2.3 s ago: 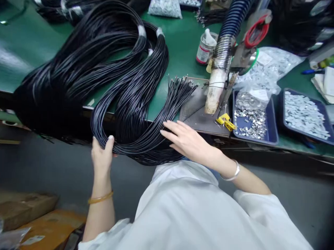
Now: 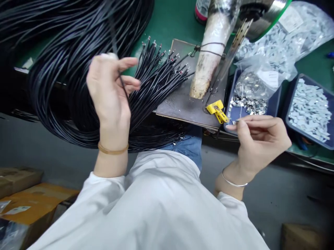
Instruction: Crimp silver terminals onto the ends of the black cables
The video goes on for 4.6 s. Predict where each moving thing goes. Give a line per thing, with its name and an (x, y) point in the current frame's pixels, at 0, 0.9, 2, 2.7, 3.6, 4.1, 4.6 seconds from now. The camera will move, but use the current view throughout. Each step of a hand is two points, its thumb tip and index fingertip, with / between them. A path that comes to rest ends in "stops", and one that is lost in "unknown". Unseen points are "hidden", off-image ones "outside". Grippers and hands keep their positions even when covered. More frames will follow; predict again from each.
single black cable: (121, 80) (189, 123) (189, 127) (189, 126) (187, 120) stops
small silver terminal: (233, 124) (207, 120) (209, 124) (209, 123) (207, 120) (206, 122) (202, 120)
left hand: (129, 63)/(125, 69) (208, 124)/(205, 127) (210, 127)/(204, 127) (209, 125)/(203, 129) (204, 123)/(202, 123) stops
right hand: (237, 120)/(245, 127) (211, 121)/(210, 121) (214, 123)/(214, 123) (214, 122)/(216, 120) (212, 124)/(215, 124) (210, 126)/(213, 125) (222, 118)/(222, 120)

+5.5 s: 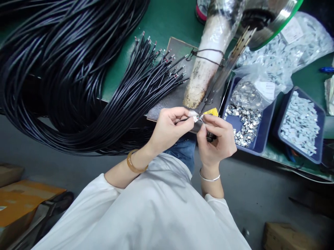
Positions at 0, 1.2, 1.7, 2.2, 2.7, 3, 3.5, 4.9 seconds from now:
left hand: (200, 120)/(196, 123) (196, 122)/(196, 125) (194, 123)/(196, 124) (196, 122)/(197, 123) (195, 122)/(197, 124) (196, 123)/(197, 124) (197, 122)/(198, 124) (193, 122)/(200, 123)

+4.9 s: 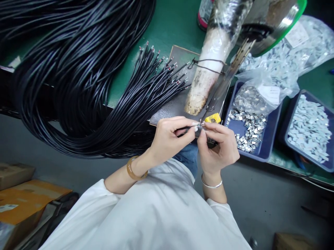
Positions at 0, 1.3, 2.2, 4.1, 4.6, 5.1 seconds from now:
single black cable: (184, 129) (183, 131) (187, 142) (171, 150) hidden hidden
small silver terminal: (201, 126) (203, 127) (198, 134) hidden hidden hidden
single black cable: hidden hidden hidden hidden (148, 96) (165, 152)
small silver terminal: hidden hidden hidden hidden (237, 120) (232, 142)
thin solder wire: hidden hidden hidden (259, 131) (243, 85) (228, 156)
left hand: (195, 128)/(202, 129) (196, 132)/(199, 133) (190, 141)/(199, 137) (181, 152)/(183, 148) (150, 93)/(153, 93) (193, 168)/(194, 165)
right hand: (201, 131)/(203, 133) (203, 132)/(205, 134) (201, 136)/(201, 138) (265, 149)/(278, 144) (239, 124)/(241, 126) (238, 135)/(250, 144)

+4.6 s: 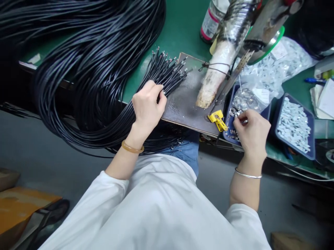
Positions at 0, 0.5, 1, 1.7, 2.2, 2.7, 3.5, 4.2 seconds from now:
single black cable: (161, 94) (183, 138) (195, 130) (196, 133) (195, 133) (193, 131) (193, 131) (196, 129)
small silver terminal: (236, 117) (235, 132) (213, 126) (211, 128) (211, 131) (210, 131) (209, 130) (208, 129)
thin solder wire: (241, 87) (233, 144) hidden hidden hidden hidden hidden hidden
left hand: (163, 91)/(165, 91) (208, 148)/(208, 148) (212, 133)/(209, 132) (211, 131)/(206, 138) (218, 137)/(205, 141) (208, 134)/(206, 136) (208, 136)/(201, 137) (214, 135)/(203, 136)
right hand: (238, 120)/(239, 122) (240, 125)/(250, 132) (217, 128)/(216, 129) (211, 132)/(211, 131) (211, 132)/(211, 131) (210, 133)/(211, 130) (210, 133)/(211, 132) (210, 133)/(208, 129)

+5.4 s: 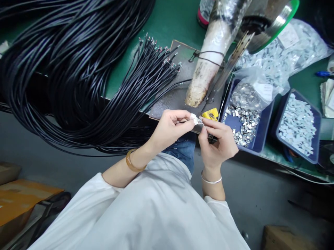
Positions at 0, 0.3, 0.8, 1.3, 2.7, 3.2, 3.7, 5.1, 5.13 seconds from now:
single black cable: (183, 121) (183, 117) (183, 116) (183, 116) (183, 118) (183, 119) (181, 122) (184, 131) (184, 131)
small silver terminal: (200, 120) (200, 117) (201, 116) (201, 116) (200, 118) (200, 118) (200, 120) (199, 127) (198, 128)
left hand: (199, 123)/(198, 126) (199, 119)/(197, 121) (200, 117)/(198, 121) (200, 118)/(199, 121) (198, 119)/(196, 121) (199, 120)/(197, 123) (200, 122)/(196, 127) (198, 129)/(197, 133) (198, 129)/(197, 132)

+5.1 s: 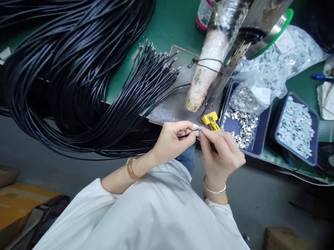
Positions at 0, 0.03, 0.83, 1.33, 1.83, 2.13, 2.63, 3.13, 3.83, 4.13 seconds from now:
single black cable: (184, 135) (184, 135) (183, 125) (182, 126) (179, 150) hidden hidden hidden hidden hidden
small silver terminal: (199, 131) (198, 132) (202, 123) (200, 124) (192, 154) hidden hidden hidden hidden hidden
single black cable: hidden hidden hidden hidden hidden (167, 91) (161, 112) (183, 134) (184, 137) (184, 140)
small silver terminal: hidden hidden hidden hidden hidden (232, 117) (237, 141) (201, 131) (202, 135) (201, 135)
left hand: (198, 133)/(197, 136) (198, 133)/(197, 136) (199, 125)/(198, 128) (197, 124)/(196, 127) (188, 151)/(189, 153) (173, 96)/(168, 96) (169, 107)/(162, 109) (207, 138)/(198, 137) (200, 138)/(197, 144) (199, 137)/(197, 142)

